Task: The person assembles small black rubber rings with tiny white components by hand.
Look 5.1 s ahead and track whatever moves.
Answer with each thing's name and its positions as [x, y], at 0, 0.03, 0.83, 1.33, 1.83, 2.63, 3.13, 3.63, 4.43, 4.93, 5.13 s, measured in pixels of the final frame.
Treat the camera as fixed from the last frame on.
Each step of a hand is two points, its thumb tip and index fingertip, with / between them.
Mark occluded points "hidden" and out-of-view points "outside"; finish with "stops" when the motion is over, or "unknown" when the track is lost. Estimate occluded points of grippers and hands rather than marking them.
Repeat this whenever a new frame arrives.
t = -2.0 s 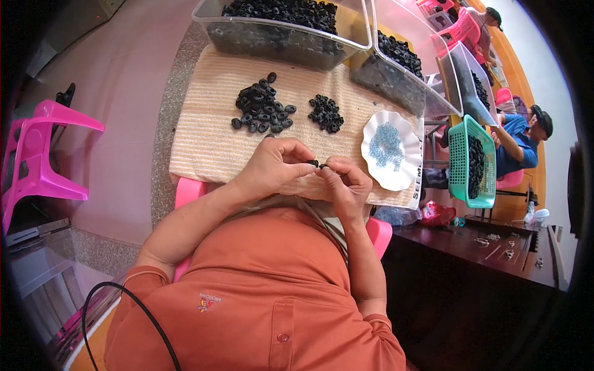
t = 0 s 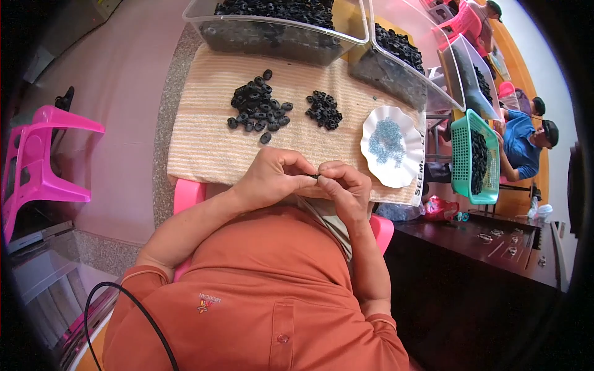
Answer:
black oval rubber ring: [313, 175] [313, 175] [312, 171] [312, 176] [313, 171] [312, 165] stops
left hand: [310, 180]/[313, 174] [311, 181]/[314, 176] [308, 177]/[308, 169] [309, 180]/[307, 175] [309, 176]/[305, 174] [310, 172]/[310, 161] [312, 168]/[309, 156] [314, 169]/[314, 166] stops
right hand: [319, 180]/[321, 175] [319, 181]/[321, 175] [317, 175]/[321, 172] [316, 181]/[319, 177] [317, 176]/[319, 172] [321, 171]/[323, 166] [309, 176]/[321, 159] [309, 176]/[319, 162] [305, 171]/[316, 156] [310, 173]/[315, 160] [311, 171]/[316, 159]

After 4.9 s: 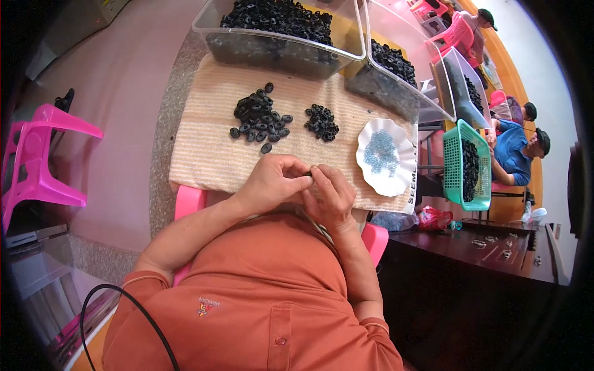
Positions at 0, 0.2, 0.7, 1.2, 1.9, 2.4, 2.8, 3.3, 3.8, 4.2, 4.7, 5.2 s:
black oval rubber ring: [308, 173] [309, 173] [308, 175] [306, 178] [315, 173] [314, 171] [388, 45] hidden hidden hidden hidden hidden
black oval rubber ring: hidden hidden hidden hidden hidden hidden hidden hidden [284, 115] [297, 121] [310, 169] [315, 178]
left hand: [308, 181]/[311, 177] [308, 179]/[308, 174] [308, 181]/[306, 174] [307, 185]/[305, 173] [314, 179]/[309, 167] [313, 176]/[313, 163] [389, 50]/[390, 40] [292, 109]/[297, 98] [283, 119]/[290, 110] [293, 125]/[300, 121] [310, 172]/[314, 166] [314, 181]/[318, 174]
right hand: [308, 182]/[313, 169] [309, 180]/[314, 168] [306, 186]/[313, 170] [306, 190]/[310, 174] [311, 185]/[321, 164] [308, 190]/[320, 166] [323, 190]/[330, 178] [323, 194]/[331, 185] [329, 200]/[333, 192] [381, 178]/[386, 172] [370, 170]/[372, 166] [372, 170]/[373, 165]

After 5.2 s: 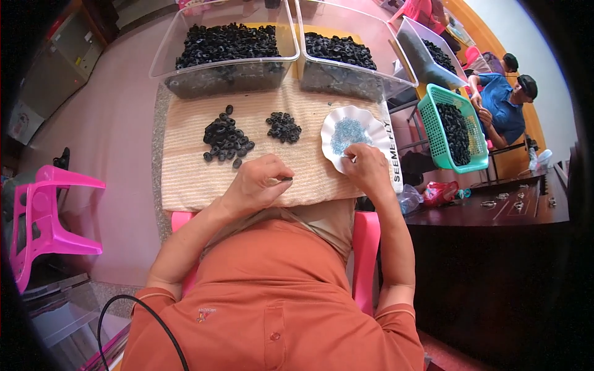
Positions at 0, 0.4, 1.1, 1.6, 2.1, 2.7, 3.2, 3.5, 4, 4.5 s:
black oval rubber ring: [287, 179] [288, 183] [290, 186] [291, 188] [291, 184] [297, 180] [325, 157] [346, 149] hidden hidden
left hand: [287, 182]/[288, 175] [288, 187]/[290, 179] [289, 190]/[291, 183] [291, 191]/[292, 184] [289, 190]/[292, 183] [295, 187]/[297, 180] [326, 162]/[326, 160] [346, 151]/[346, 146] [351, 146]/[348, 145] [354, 147]/[351, 149]
right hand: [347, 159]/[348, 154] [350, 158]/[351, 151] [350, 156]/[350, 154] [346, 157]/[348, 153] [351, 159]/[355, 154] [353, 153]/[355, 148] [355, 152]/[355, 147] [353, 151]/[353, 146] [351, 151]/[350, 147] [354, 150]/[358, 145]

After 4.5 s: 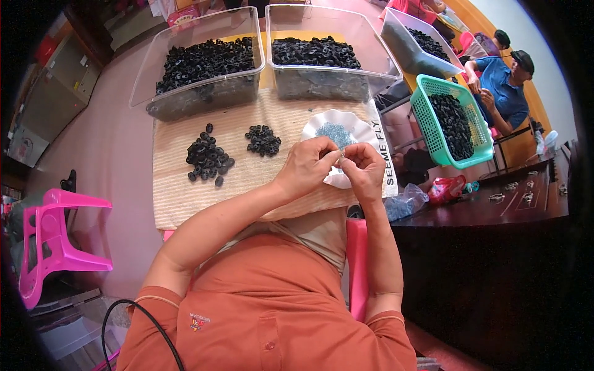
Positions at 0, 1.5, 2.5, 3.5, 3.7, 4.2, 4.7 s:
tiny translucent bluish-white component: [341, 157] [340, 155] [343, 159] [340, 159] [328, 166] [288, 189] [285, 189]
left hand: [338, 153]/[335, 156] [335, 157]/[334, 156] [328, 154]/[326, 160] [271, 173]/[268, 166] [266, 175]/[265, 163] [284, 199]/[288, 197] [280, 197]/[282, 199]
right hand: [339, 157]/[343, 151] [341, 158]/[346, 151] [343, 162]/[348, 157] [339, 163]/[343, 157] [329, 170]/[331, 165] [292, 197]/[290, 190] [289, 195]/[286, 189]

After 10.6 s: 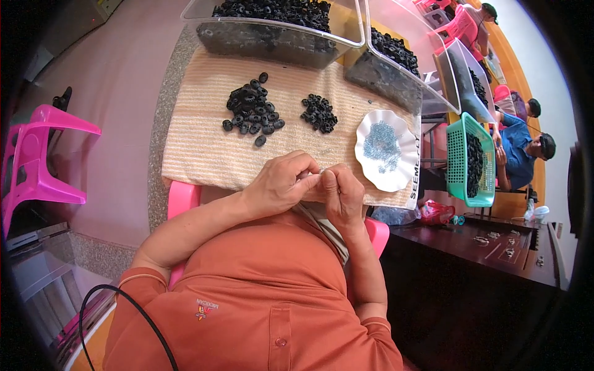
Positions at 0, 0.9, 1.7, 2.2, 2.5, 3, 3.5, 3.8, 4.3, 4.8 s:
right hand: [325, 172]/[324, 177] [323, 174]/[324, 167] [327, 172]/[329, 165] [325, 172]/[325, 167] [321, 176]/[320, 168] [315, 179]/[317, 172] [325, 173]/[324, 165] [336, 169]/[338, 159] [342, 163]/[336, 152] [335, 156]/[331, 152]

